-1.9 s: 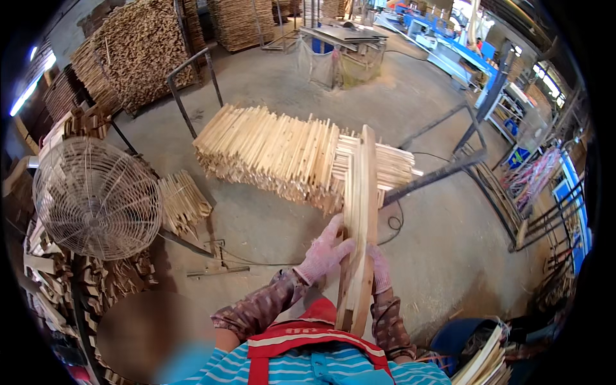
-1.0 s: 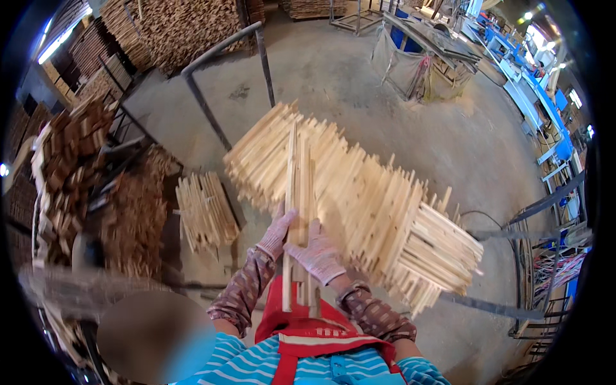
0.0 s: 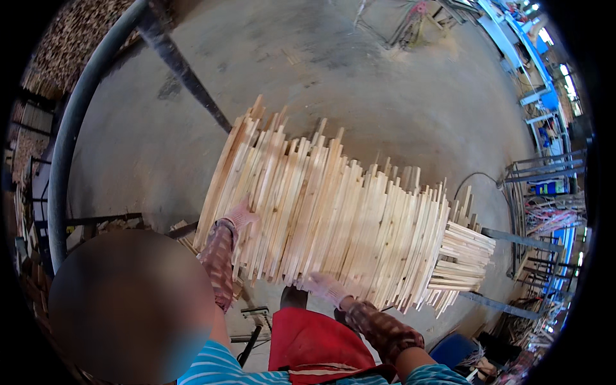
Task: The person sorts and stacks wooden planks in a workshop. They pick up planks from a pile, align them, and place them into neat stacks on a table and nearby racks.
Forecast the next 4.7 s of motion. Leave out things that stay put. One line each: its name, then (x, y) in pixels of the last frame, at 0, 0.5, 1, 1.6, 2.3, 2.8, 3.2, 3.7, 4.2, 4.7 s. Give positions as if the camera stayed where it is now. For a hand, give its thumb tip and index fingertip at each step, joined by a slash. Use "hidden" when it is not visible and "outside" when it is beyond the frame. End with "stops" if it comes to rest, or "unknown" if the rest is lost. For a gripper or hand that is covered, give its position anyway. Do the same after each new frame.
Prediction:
left hand: (257, 216)/(247, 194) (263, 247)/(253, 236) (374, 305)/(376, 297) (408, 334)/(409, 330) outside outside outside outside outside outside
right hand: (304, 284)/(311, 283) (350, 343)/(348, 342) (385, 362)/(380, 357) outside outside outside outside outside outside outside

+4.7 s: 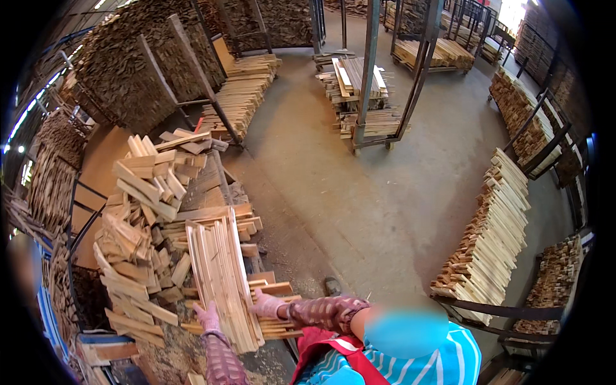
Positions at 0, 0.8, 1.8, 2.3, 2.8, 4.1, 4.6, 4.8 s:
wide bundle of pale slats: (223, 279) (226, 277) (253, 170) (268, 107) (259, 83) (235, 93) stops
left hand: (213, 303)/(193, 304) (217, 299)/(217, 299) (241, 216)/(234, 222) (252, 125)/(251, 132) (253, 93)/(255, 100) (243, 110)/(238, 118) (271, 126)/(269, 134) (279, 138)/(281, 148)
right hand: (248, 308)/(257, 291) (243, 311)/(256, 294) (281, 220)/(292, 215) (276, 126)/(290, 119) (266, 89)/(273, 89) (258, 105)/(262, 109) (281, 109)/(283, 108) (282, 113)/(283, 113)

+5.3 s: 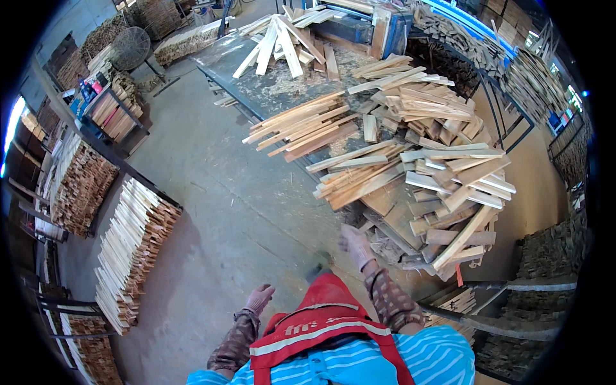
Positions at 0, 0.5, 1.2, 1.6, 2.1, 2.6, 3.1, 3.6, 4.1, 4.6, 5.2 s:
bundle of uneven tan slats: (301, 125) (310, 128) (302, 116) (311, 123) (316, 115) stops
long pale knotty plank: hidden (281, 50) (281, 50) (281, 50) (281, 50) (281, 50) (267, 54) (278, 67) (305, 77) (298, 56) (298, 56)
small set of tan planks: hidden hidden hidden hidden hidden (309, 19) (309, 19) (316, 23) (308, 19) (288, 18) (251, 39)
left hand: (273, 289)/(270, 287) (242, 181)/(240, 178) (286, 131)/(282, 122) (291, 139)/(293, 135) (252, 112)/(249, 113) (242, 78)/(231, 74) (258, 60)/(267, 71) (266, 58)/(277, 66) (283, 69)/(282, 77) (260, 44)/(267, 50) (240, 54)/(243, 55)
right hand: (344, 228)/(341, 230) (322, 149)/(320, 156) (305, 141)/(313, 146) (328, 160)/(340, 162) (349, 199)/(360, 193) (298, 120)/(304, 123) (280, 66)/(282, 68) (312, 40)/(318, 44) (299, 31)/(311, 38) (271, 36)/(282, 42) (287, 42)/(294, 42)

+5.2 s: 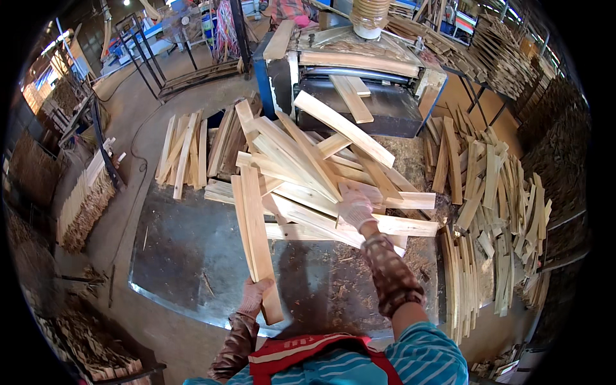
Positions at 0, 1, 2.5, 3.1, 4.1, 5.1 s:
small set of tan planks: (255, 236) (240, 239) (225, 271) stops
pale plank with dark edge: (308, 159) (246, 247) (315, 215) (389, 221) hidden hidden
bunch of light planks: hidden hidden (355, 142) (355, 142) (355, 142) (337, 137)
wide tan plank: hidden hidden hidden (354, 126) (354, 126) (363, 140)
left hand: (271, 281)/(270, 273) (261, 283)/(257, 274) (328, 259)/(328, 250) (386, 258)/(383, 252) (304, 279)/(303, 277) (341, 188)/(342, 185)
right hand: (337, 202)/(343, 192) (266, 307)/(269, 286) (327, 285)/(326, 276) (388, 280)/(377, 274) (542, 242)/(544, 244) (380, 170)/(376, 171)

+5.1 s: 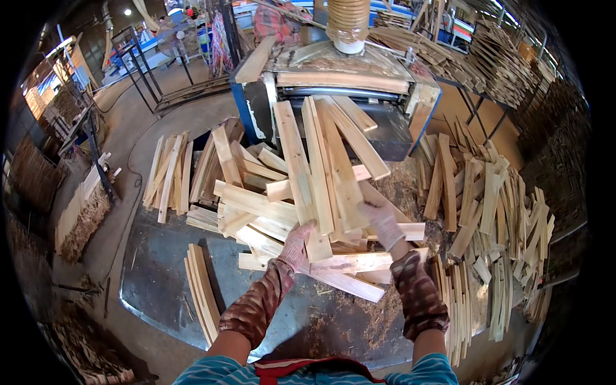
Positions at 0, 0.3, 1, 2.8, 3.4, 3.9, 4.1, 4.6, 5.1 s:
small set of tan planks: (203, 292) (203, 292) (203, 292) (203, 292) (203, 292) (207, 305) (208, 304) (192, 292) (203, 296)
bunch of light planks: (303, 173) (293, 182) (280, 226) (271, 281) (159, 308) (177, 305) (189, 298) (158, 293) (166, 290)
wide tan plank: (342, 168) (326, 165) (343, 232) (361, 258) (306, 259) (217, 288) (219, 293) hidden hidden
left hand: (317, 222)/(319, 217) (304, 224)/(311, 221) (279, 288)/(279, 283) (296, 305)/(307, 300) (191, 350)/(186, 335) (208, 349)/(189, 337) (225, 347)/(214, 337) (173, 345)/(169, 331) (184, 328)/(171, 325)
right hand: (358, 203)/(356, 203) (326, 214)/(330, 208) (360, 295)/(361, 291) (329, 311)/(337, 292) (329, 323)/(339, 305) (221, 325)/(237, 310) (220, 323)/(234, 308) (199, 316)/(205, 315) (216, 319)/(217, 308)

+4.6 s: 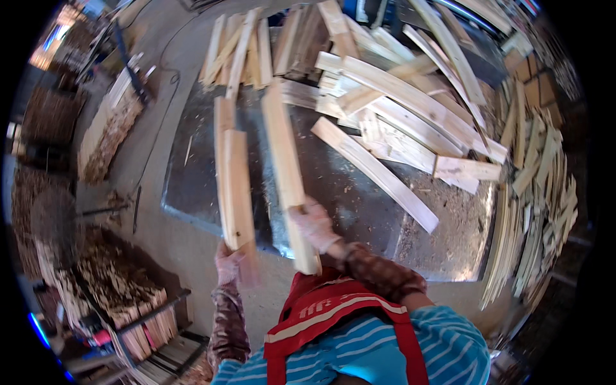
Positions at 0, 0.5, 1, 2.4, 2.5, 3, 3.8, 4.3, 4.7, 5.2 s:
small set of tan planks: (289, 178) (302, 182) stops
smooth whitish plank: (375, 173) (375, 173) (320, 171) hidden hidden hidden hidden hidden hidden hidden
pale pinkish plank: hidden hidden hidden (431, 111) (424, 131) (469, 239) (487, 222) stops
reddish brown plank: hidden hidden hidden (498, 91) (498, 91) (498, 91) (459, 97) (358, 63) (316, 30) (316, 30)
cream wooden plank: hidden hidden hidden (486, 58) (486, 58) (486, 58) (484, 73) (488, 147) (481, 51) (468, 69)
narrow tan plank: hidden hidden hidden (486, 38) (486, 38) (486, 38) (486, 38) (486, 38) (486, 38) (445, 33)
left hand: (242, 253)/(234, 235) (253, 229)/(235, 226) (237, 225)/(224, 224) (385, 175)/(371, 156) (422, 179)/(418, 170) (469, 183)/(458, 152) (441, 126)/(438, 123) (339, 101)/(339, 95) (365, 26)/(353, 17) (399, 69)/(393, 69)
right hand: (292, 210)/(295, 208) (307, 214)/(308, 200) (333, 208)/(338, 193) (412, 193)/(420, 180) (407, 227)/(422, 200) (433, 298)/(456, 290) (463, 123)/(474, 109) (467, 222)/(487, 201) (485, 110)/(496, 95) (461, 150)/(468, 125)

